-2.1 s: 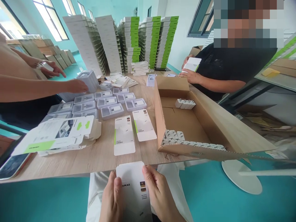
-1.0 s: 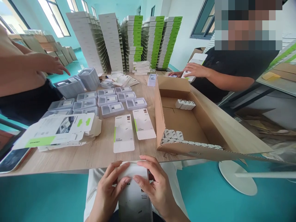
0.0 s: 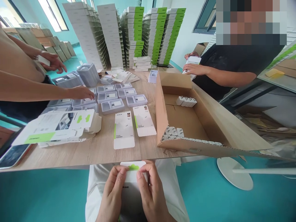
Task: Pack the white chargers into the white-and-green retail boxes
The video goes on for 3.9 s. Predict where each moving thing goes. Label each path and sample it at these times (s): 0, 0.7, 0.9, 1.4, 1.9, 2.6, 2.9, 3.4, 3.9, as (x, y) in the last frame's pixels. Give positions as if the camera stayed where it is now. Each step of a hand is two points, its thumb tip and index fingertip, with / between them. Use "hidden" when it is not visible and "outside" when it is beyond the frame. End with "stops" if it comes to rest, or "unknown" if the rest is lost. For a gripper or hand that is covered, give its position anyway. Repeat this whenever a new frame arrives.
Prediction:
white-and-green retail box: (132, 188) (130, 173) (131, 171) (130, 171) (134, 170) (129, 176) (130, 179) (133, 177) (128, 186)
left hand: (123, 165)/(125, 171) (118, 163)/(118, 160) (119, 162)/(125, 159) (121, 162)/(124, 165) (129, 168)/(131, 163) (129, 174)/(132, 174) (130, 176)/(134, 177) (128, 161)/(128, 167) (125, 185)/(123, 172)
right hand: (141, 170)/(139, 173) (140, 164)/(130, 163) (143, 160)/(134, 160) (141, 162)/(135, 163) (136, 162)/(132, 153) (133, 176)/(125, 172) (136, 182)/(128, 176) (144, 167)/(137, 164) (136, 182)/(140, 193)

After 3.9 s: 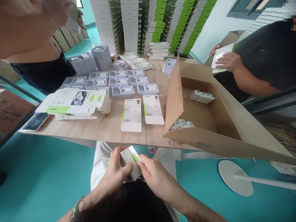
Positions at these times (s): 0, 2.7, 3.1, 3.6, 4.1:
white-and-green retail box: (131, 163) (133, 144) (130, 143) (132, 135) hidden
left hand: (129, 163)/(127, 152) (122, 135)/(124, 131) (124, 129)/(122, 128) (135, 133)/(132, 129) unknown
right hand: (139, 162)/(143, 171) (145, 147)/(147, 137) (142, 137)/(142, 130) (144, 132)/(144, 121) (150, 121)/(150, 112)

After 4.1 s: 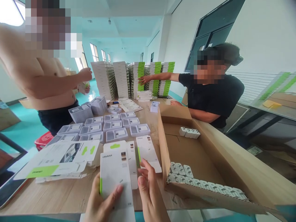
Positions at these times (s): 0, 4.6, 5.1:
white-and-green retail box: (132, 163) (125, 151) (124, 152)
right hand: (143, 175)/(143, 161) (134, 138)/(137, 132) (135, 141)/(136, 137)

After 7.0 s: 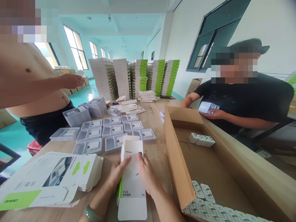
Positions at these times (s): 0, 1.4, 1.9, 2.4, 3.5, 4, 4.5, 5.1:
white-and-green retail box: (132, 176) hidden outside hidden hidden hidden outside outside
right hand: (137, 149)/(134, 153) outside outside unknown

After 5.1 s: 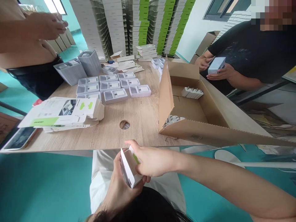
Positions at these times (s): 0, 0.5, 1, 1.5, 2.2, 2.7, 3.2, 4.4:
white-and-green retail box: (131, 168) (129, 166) (134, 171) (135, 170) (135, 172) (132, 175) (125, 154) (127, 151)
right hand: (140, 174)/(126, 144) (138, 170)/(129, 143) (142, 138)/(135, 127) (143, 141)/(147, 156) (138, 152)/(135, 147) (143, 154)/(136, 158) (135, 147)/(132, 145) (138, 140)/(131, 145)

